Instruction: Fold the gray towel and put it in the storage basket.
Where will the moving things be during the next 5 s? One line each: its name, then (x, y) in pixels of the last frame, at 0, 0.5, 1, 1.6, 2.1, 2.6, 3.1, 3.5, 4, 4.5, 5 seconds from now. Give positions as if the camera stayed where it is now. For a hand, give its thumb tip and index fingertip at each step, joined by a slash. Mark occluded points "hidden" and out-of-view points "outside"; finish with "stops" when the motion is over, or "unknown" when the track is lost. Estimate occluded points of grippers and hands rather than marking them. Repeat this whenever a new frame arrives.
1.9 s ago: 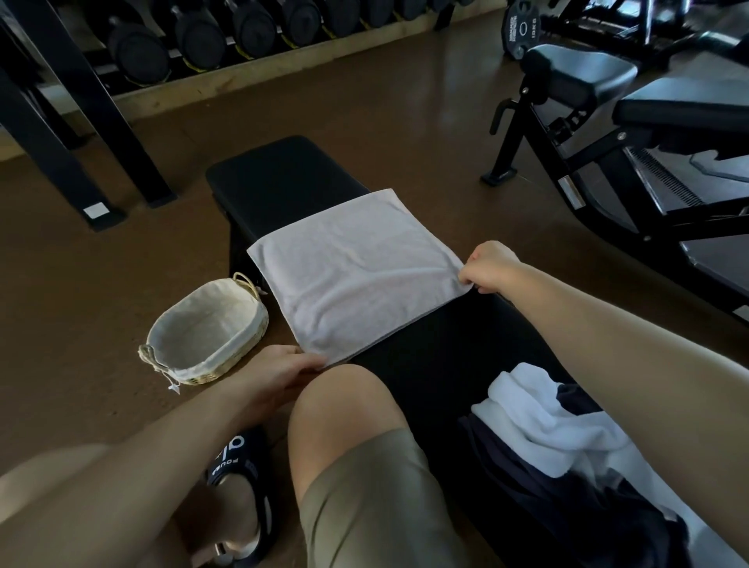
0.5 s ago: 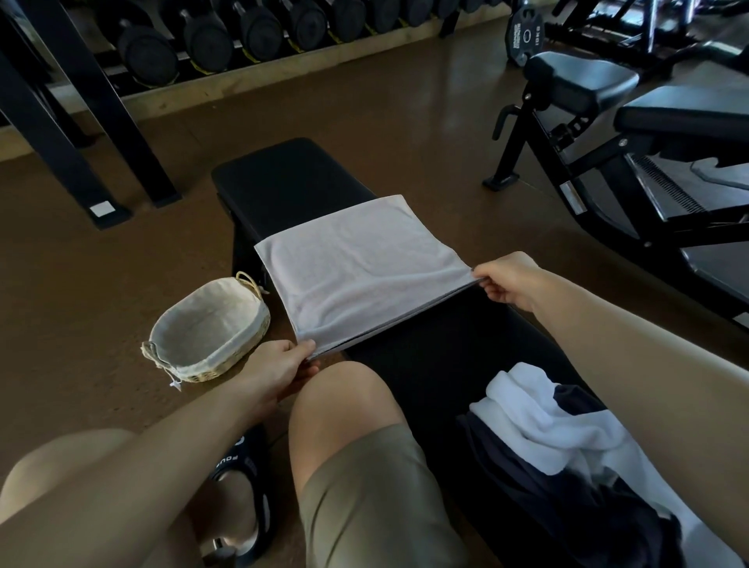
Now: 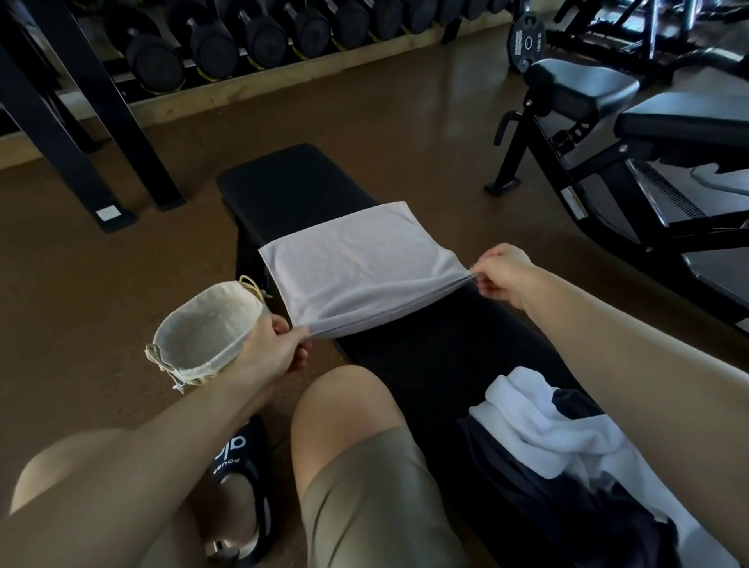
gray towel: (360, 272) (351, 168) (341, 155) (353, 244) (363, 279) (369, 285) (364, 289) (374, 292) (376, 295) (365, 278) (364, 266)
left hand: (304, 327)/(291, 328) (219, 106)/(228, 97) (211, 68)/(223, 58) (264, 293)/(279, 288) (270, 352)/(285, 348) (311, 277)/(306, 248) (304, 256)/(293, 234) (296, 236)/(281, 215) (351, 255)/(347, 230) (459, 339)/(455, 287) (455, 297)/(463, 285)
right hand: (475, 271)/(475, 266) (475, 89)/(481, 89) (461, 65)/(469, 56) (460, 281)/(461, 270) (472, 314)/(471, 313) (409, 255)/(411, 236) (392, 238)/(402, 220) (400, 221)/(418, 210) (405, 229)/(435, 230) (417, 231)/(422, 226) (428, 219)/(433, 198)

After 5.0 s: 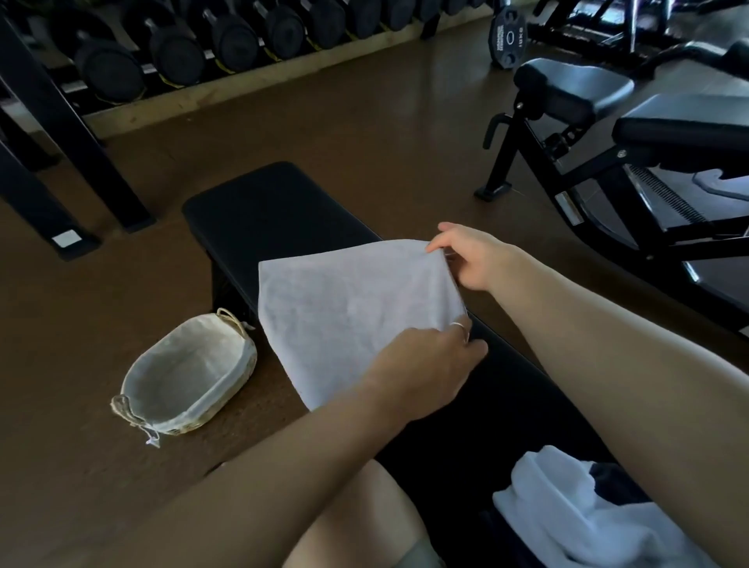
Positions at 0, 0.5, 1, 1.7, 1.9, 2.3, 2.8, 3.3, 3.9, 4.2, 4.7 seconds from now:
gray towel: (357, 316) (342, 276) (312, 210) (329, 219) (358, 339) (359, 350) (362, 317) (362, 320) (361, 312) (360, 312) (357, 307)
left hand: (468, 360)/(475, 341) (293, 220)/(300, 232) (177, 111)/(213, 101) (182, 209)/(215, 200) (227, 370)/(260, 373) (234, 354)/(250, 358) (255, 268)/(279, 267) (268, 299)/(266, 293) (270, 279)/(263, 275) (275, 295)/(279, 297) (273, 289)/(271, 288)
right hand: (427, 255)/(430, 228) (458, 205)/(461, 195) (446, 158)/(447, 135) (447, 208)/(440, 214) (460, 335)/(459, 337) (461, 334)/(465, 338) (452, 276)/(450, 286) (447, 279)/(444, 288) (446, 272)/(452, 273) (447, 278)/(450, 288) (446, 280)/(450, 284)

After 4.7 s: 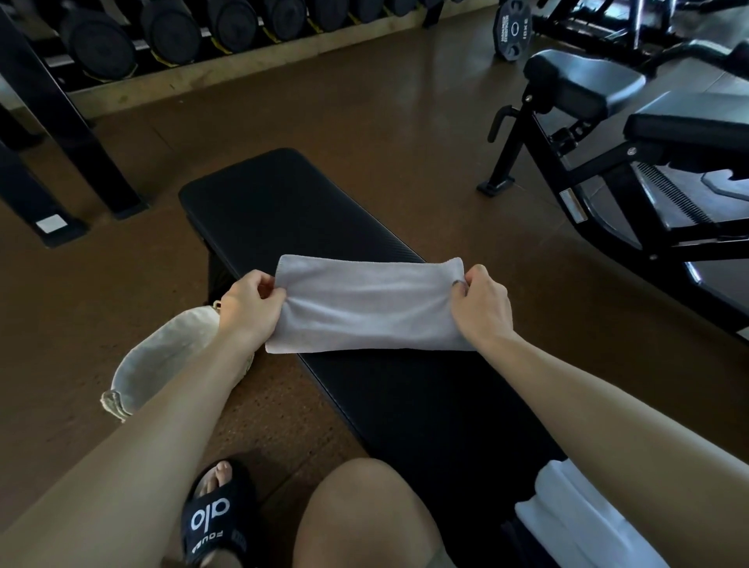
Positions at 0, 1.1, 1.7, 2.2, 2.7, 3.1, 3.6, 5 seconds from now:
gray towel: (367, 305) (373, 309) (383, 309) (372, 312) (362, 317) (356, 310) (358, 307) (347, 316)
left hand: (279, 284)/(277, 282) (347, 295)/(339, 248) (345, 325)/(336, 285) (270, 306)/(246, 288) (433, 373)/(404, 339) (436, 422)/(410, 358) (388, 377)/(379, 373) (340, 357)/(336, 347)
right hand: (461, 278)/(464, 282) (414, 305)/(410, 257) (446, 292)/(464, 260) (458, 303)/(476, 270) (444, 332)/(450, 302) (452, 326)/(436, 319) (478, 336)/(432, 322) (421, 316)/(413, 311)

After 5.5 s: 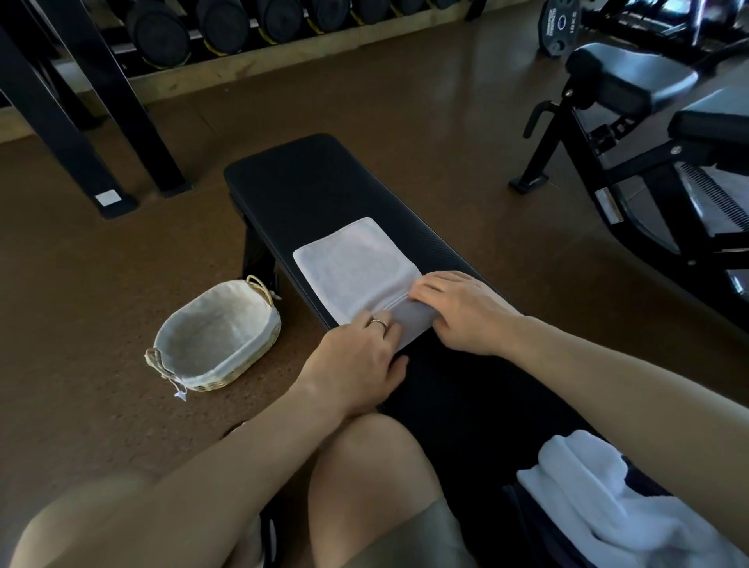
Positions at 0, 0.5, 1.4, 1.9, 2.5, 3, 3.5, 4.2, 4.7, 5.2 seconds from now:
gray towel: (366, 281) (364, 273) (358, 272) (354, 267) (347, 253) (340, 249) (339, 251) (240, 278) (191, 303) (231, 314)
left hand: (401, 353)/(389, 333) (354, 310)/(355, 301) (324, 288)/(319, 270) (359, 321)/(356, 288) (315, 257)/(317, 252) (303, 243)/(297, 243) (306, 250)/(283, 254) (204, 243)/(192, 254) (166, 268)/(149, 284) (214, 291)/(204, 299)
right hand: (440, 315)/(414, 296) (424, 294)/(415, 286) (403, 270)/(407, 261) (413, 295)/(384, 274) (378, 243)/(377, 238) (365, 223)/(377, 233) (361, 237)/(374, 232) (266, 294)/(265, 286) (208, 323)/(216, 313) (240, 317)/(253, 323)

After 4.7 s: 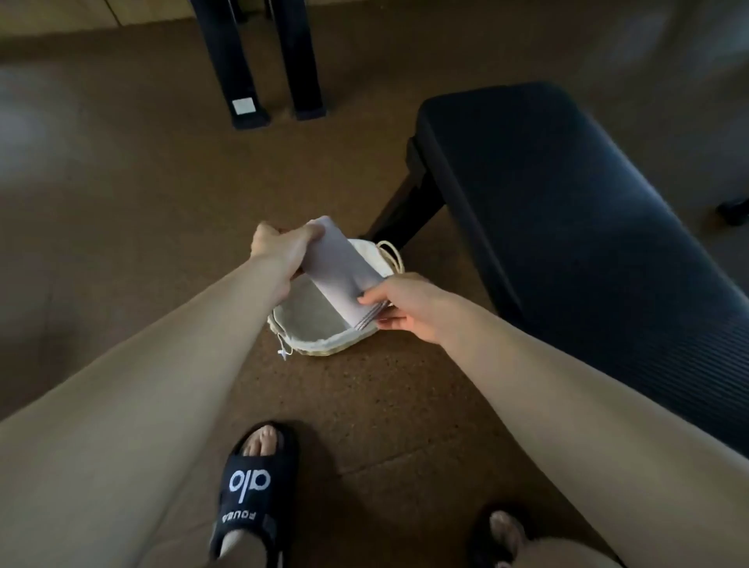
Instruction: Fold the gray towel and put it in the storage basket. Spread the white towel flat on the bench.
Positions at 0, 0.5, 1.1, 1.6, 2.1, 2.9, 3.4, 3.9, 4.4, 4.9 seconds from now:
gray towel: (344, 272) (355, 280) (364, 281) (359, 282) (373, 299) stops
left hand: (329, 221)/(298, 231) (342, 249)/(328, 253) (357, 260)/(327, 268) (360, 269)/(328, 263) (448, 197)/(428, 186) outside outside unknown
right hand: (359, 303)/(364, 290) (367, 290)/(378, 300) (372, 292)/(376, 292) (370, 295)/(374, 272) (468, 251)/(470, 242) outside outside unknown

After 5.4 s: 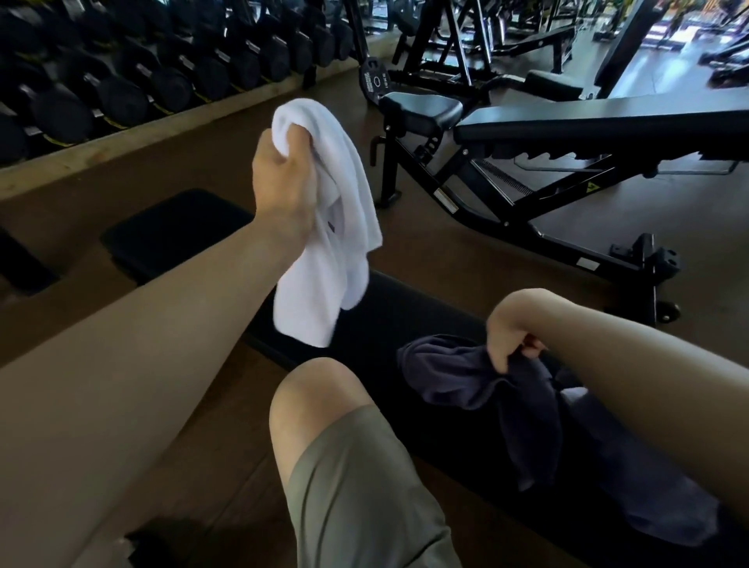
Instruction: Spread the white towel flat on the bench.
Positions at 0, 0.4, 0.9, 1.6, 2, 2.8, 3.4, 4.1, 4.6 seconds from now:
white towel: (328, 223) (334, 264) (302, 256) (271, 253) (280, 234) (277, 245) (268, 288) (257, 187) (283, 277)
left hand: (297, 129)/(308, 129) (343, 196)/(325, 199) (274, 238)/(265, 216) (269, 233)/(257, 220) (263, 205)/(240, 197) (235, 214)/(230, 218) (150, 277)/(155, 283) (152, 154)/(155, 123) (139, 277)/(150, 263)
right hand: (506, 368)/(524, 358) (354, 255)/(339, 223) (326, 209)/(326, 206) (307, 219)/(300, 204) (328, 214)/(317, 186) (335, 202)/(311, 191) (353, 248)/(350, 258) (354, 241)/(337, 233) (298, 341)/(292, 335)

